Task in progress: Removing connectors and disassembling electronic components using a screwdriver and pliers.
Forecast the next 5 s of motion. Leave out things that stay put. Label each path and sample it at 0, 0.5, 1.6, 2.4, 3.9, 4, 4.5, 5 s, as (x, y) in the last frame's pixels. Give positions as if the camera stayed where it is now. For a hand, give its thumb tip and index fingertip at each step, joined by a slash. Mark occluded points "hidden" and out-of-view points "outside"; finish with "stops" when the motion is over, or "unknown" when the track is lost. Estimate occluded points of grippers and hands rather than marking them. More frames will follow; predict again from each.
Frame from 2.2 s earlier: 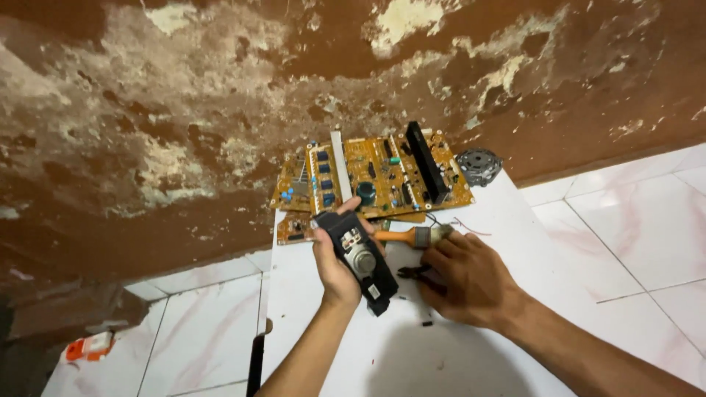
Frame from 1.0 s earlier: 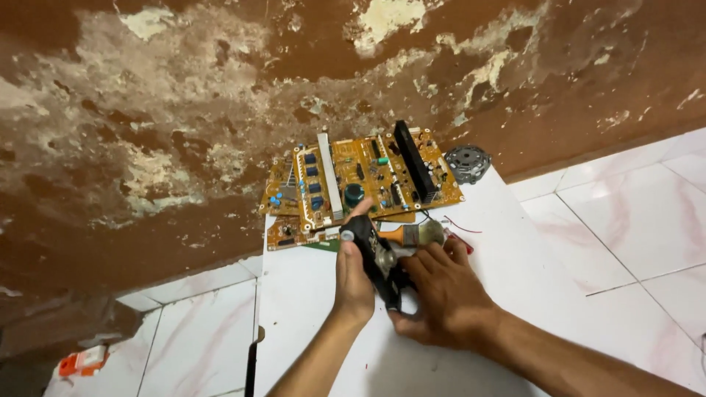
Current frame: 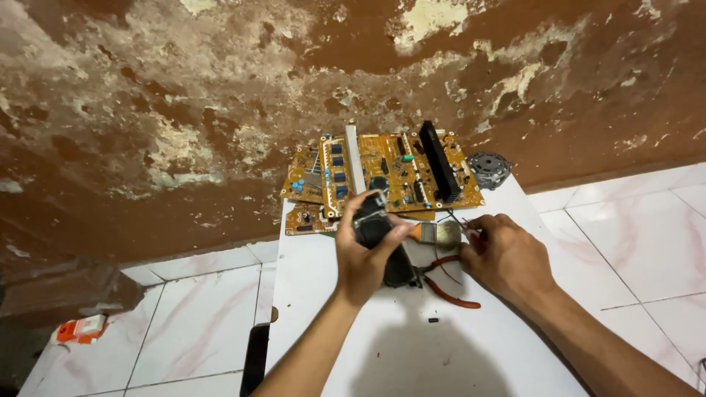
black oblong speaker: (385, 239) (388, 236) (396, 240) (395, 243) (390, 242) (389, 242) (405, 241) (402, 235)
red-handled screwdriver: (472, 232) (477, 227) (479, 241) (478, 247) (456, 232) (454, 221) (464, 220) (466, 224)
left hand: (405, 227)/(381, 193) (413, 232)/(377, 182) (417, 239)/(410, 205) (415, 242)/(406, 196) (386, 225)/(400, 184) (375, 220)/(397, 183) (395, 231)/(410, 194) (393, 232)/(403, 188)
right hand: (461, 247)/(474, 231) (479, 224)/(478, 213) (480, 245)/(496, 243) (476, 256)/(488, 245) (452, 231)/(435, 226) (451, 216)/(434, 221) (451, 228)/(430, 241) (460, 221)/(436, 238)

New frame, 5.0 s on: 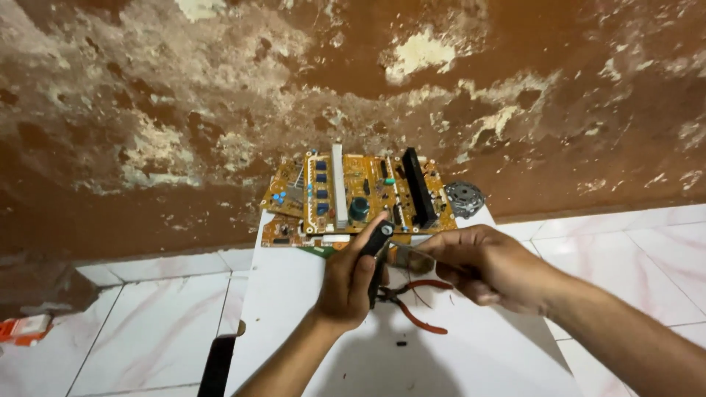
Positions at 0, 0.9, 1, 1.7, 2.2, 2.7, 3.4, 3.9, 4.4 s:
black oblong speaker: (377, 260) (358, 254) (360, 253) (355, 253) (359, 256) stops
red-handled screwdriver: (439, 256) (429, 245) (427, 244) (424, 235) (430, 239) (429, 237) (418, 235) stops
left hand: (369, 257)/(382, 214) (346, 249)/(362, 208) (350, 248)/(365, 207) (338, 241)/(351, 201) (345, 241)/(358, 201) (341, 238)/(355, 199) stops
right hand: (433, 251)/(410, 265) (427, 225)/(412, 240) (422, 230)/(436, 259) (429, 226)/(418, 237) (428, 253)/(422, 235) (432, 246)/(447, 240) (424, 250)/(415, 233) (422, 252)/(412, 243) (422, 250)/(406, 234)

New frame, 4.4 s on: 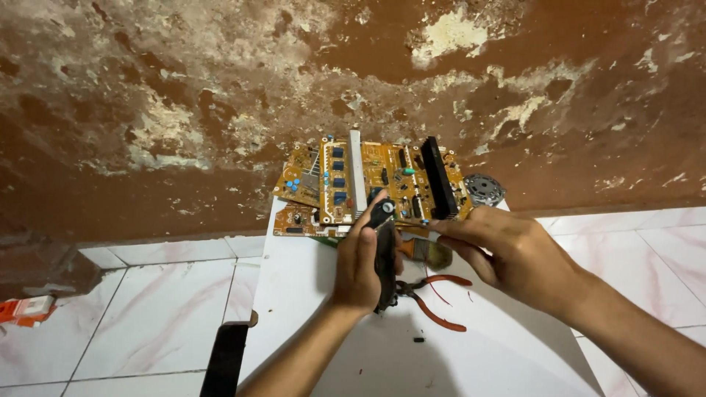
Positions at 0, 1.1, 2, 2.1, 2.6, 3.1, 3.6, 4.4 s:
black oblong speaker: (384, 254) (381, 253) (382, 252) (381, 252) (382, 252) (382, 252) (382, 250) (401, 255)
red-handled screwdriver: (443, 230) (455, 228) (452, 226) (454, 228) (451, 228) (451, 227) (460, 225) (457, 233)
left hand: (367, 229)/(383, 190) (361, 227)/(377, 190) (359, 226)/(376, 190) (358, 227)/(378, 192) (360, 226)/(379, 193) (360, 226)/(376, 190) (363, 228)/(381, 191) (399, 266)/(408, 214)
right hand: (451, 245)/(436, 228) (455, 237)/(453, 232) (458, 235)/(455, 239) (454, 238)/(455, 229) (458, 240)/(457, 219) (459, 235)/(446, 223) (484, 247)/(471, 238) (420, 249)/(420, 248)

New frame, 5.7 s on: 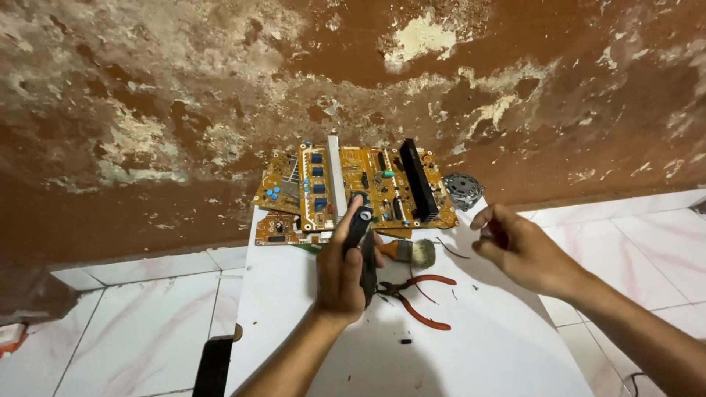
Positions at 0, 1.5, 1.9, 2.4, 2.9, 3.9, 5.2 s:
black oblong speaker: (365, 255) (364, 254) (367, 247) (380, 257) (372, 255) stops
red-handled screwdriver: (488, 229) (436, 262) (442, 268) (456, 266) (441, 258) (441, 250) (443, 256)
left hand: (350, 254)/(357, 201) (350, 251)/(361, 200) (362, 256)/(371, 205) (368, 252)/(376, 207) (357, 245)/(363, 201) stops
right hand: (482, 250)/(475, 233) (445, 265)/(429, 270) (443, 254)/(457, 287) (455, 270)/(441, 248) (461, 266)/(447, 256) (453, 259)/(445, 231) (428, 269)/(419, 231)

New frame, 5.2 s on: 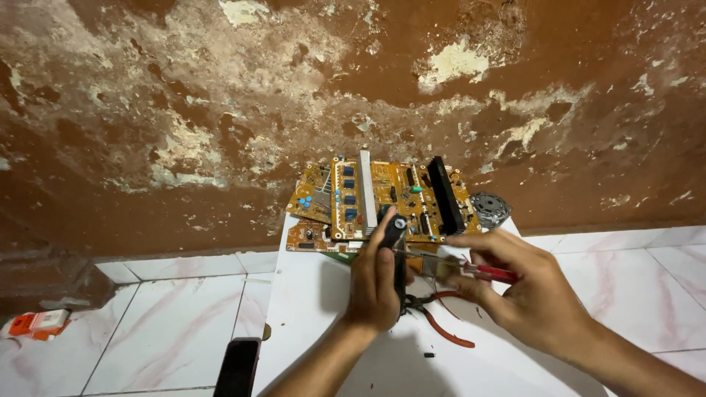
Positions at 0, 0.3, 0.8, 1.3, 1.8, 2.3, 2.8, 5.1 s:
black oblong speaker: (397, 262) (394, 262) (403, 264) (418, 264) (428, 263) (403, 270) (415, 256) (427, 303)
red-handled screwdriver: (470, 269) (462, 265) (470, 269) (471, 281) (479, 274) (514, 309) hidden hidden
left hand: (386, 250)/(392, 209) (380, 247)/(387, 207) (393, 257)/(401, 215) (415, 272)/(416, 222) (425, 277)/(419, 224) (405, 262)/(405, 214) (445, 276)/(384, 199) unknown
right hand: (455, 281)/(448, 244) (466, 277)/(457, 259) (466, 274)/(453, 262) (434, 280)/(431, 278) (440, 280)/(446, 271) (501, 319)/(499, 313) (414, 299)/(424, 252) (413, 329)/(435, 287)

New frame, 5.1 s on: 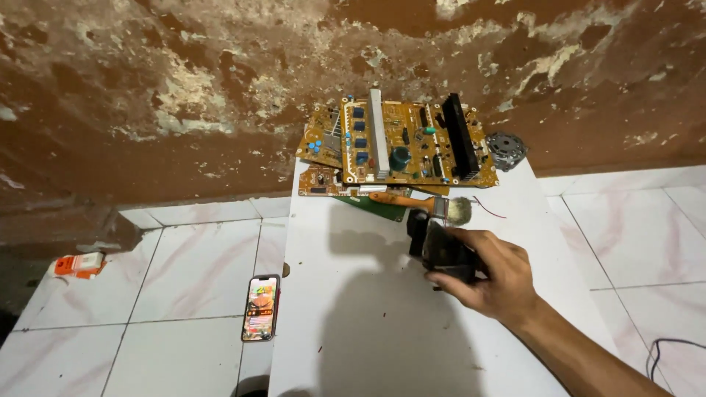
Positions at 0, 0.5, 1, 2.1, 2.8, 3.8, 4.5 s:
black oblong speaker: (443, 249) (446, 252) (386, 258) (376, 255) (379, 255) (369, 251) (369, 253)
red-handled screwdriver: hidden hidden hidden (436, 296) (425, 307) (408, 300) (425, 287)
right hand: (429, 273)/(451, 234) (440, 272)/(449, 251) (483, 271)/(467, 252) (434, 304)/(427, 296) (428, 301)/(421, 327) (409, 301)/(432, 310) (418, 298)/(435, 287)

